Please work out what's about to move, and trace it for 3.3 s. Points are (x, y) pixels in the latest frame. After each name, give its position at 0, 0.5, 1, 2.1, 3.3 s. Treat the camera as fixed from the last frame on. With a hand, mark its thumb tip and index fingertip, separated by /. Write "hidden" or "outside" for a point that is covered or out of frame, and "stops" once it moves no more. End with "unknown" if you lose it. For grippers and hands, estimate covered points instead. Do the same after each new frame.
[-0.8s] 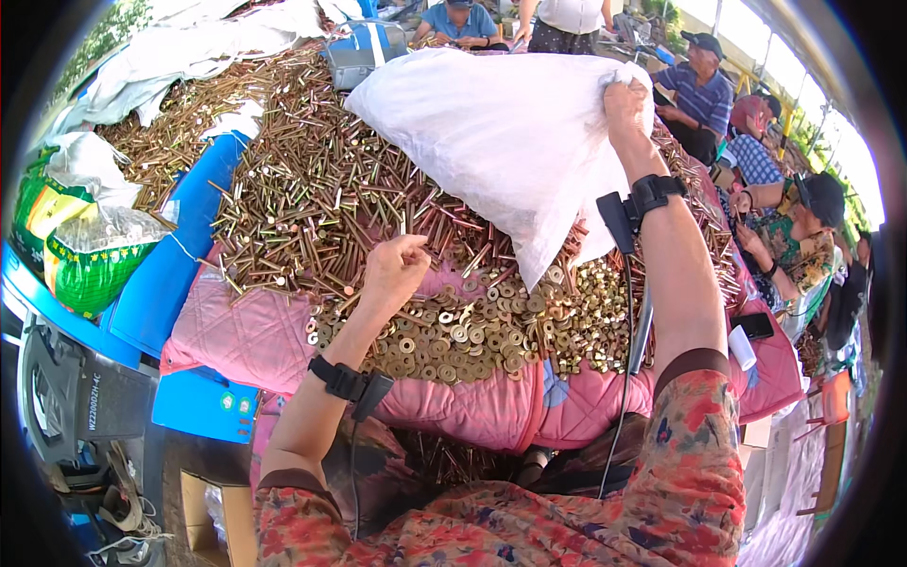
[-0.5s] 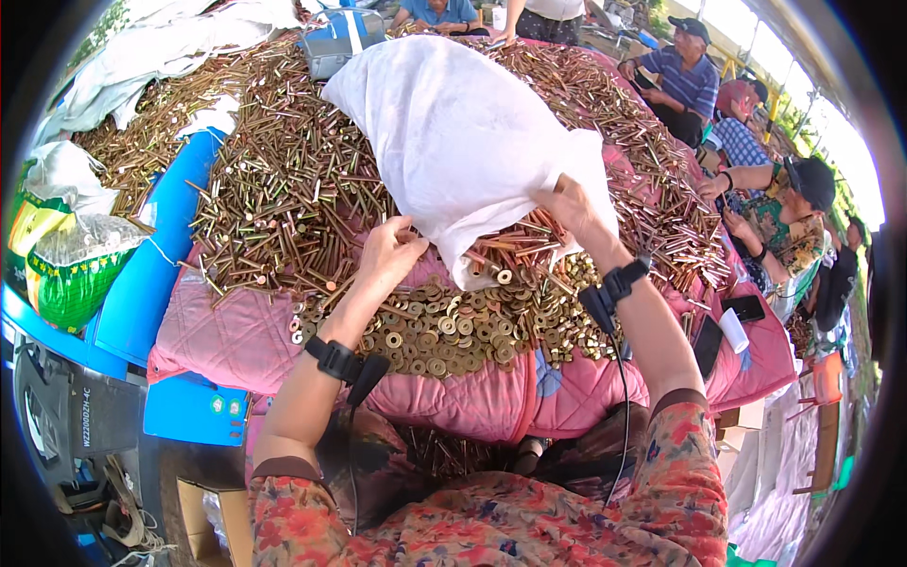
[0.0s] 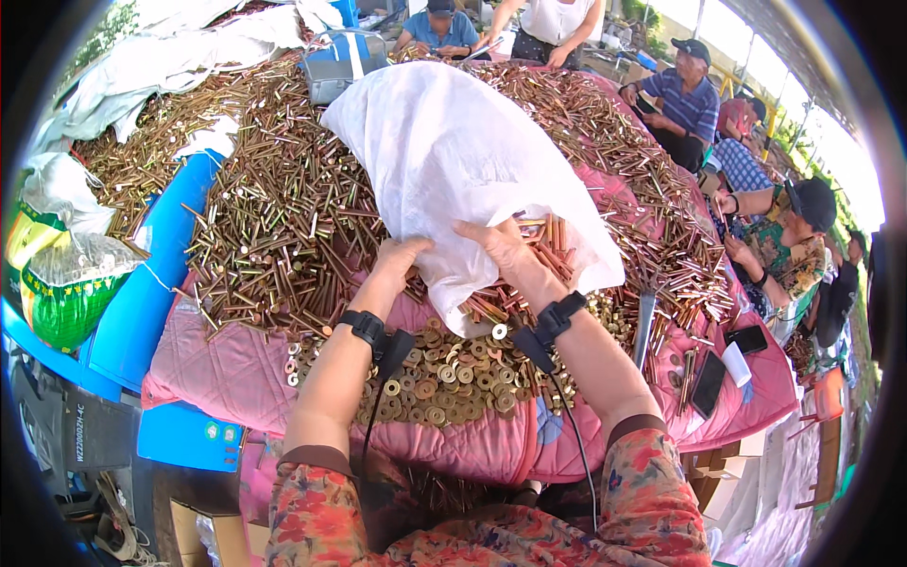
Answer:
large white woven sack of bolts: (456, 167) (449, 155) (434, 160) (447, 189) (451, 196)
left hand: (426, 241)/(418, 238) (425, 241)/(418, 248) (432, 276)/(423, 276) (332, 188)/(342, 209) (336, 207)/(335, 220)
right hand: (452, 225)/(457, 204) (430, 167)/(441, 164) (431, 206)/(433, 204) (447, 270)/(431, 267) (470, 285)/(449, 281)

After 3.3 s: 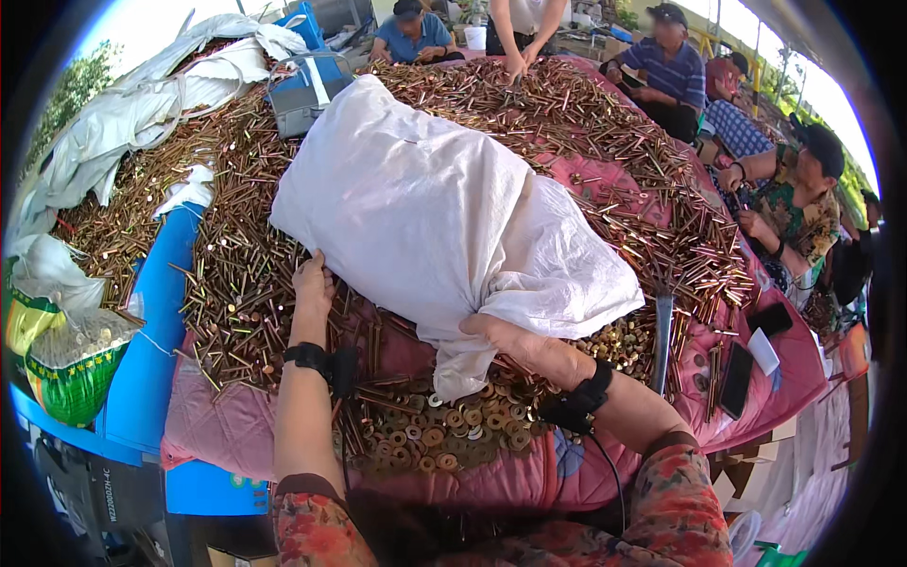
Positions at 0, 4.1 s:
left hand: (317, 248)/(319, 261) (488, 364)/(471, 299)
right hand: (463, 320)/(442, 317) (515, 319)/(506, 292)

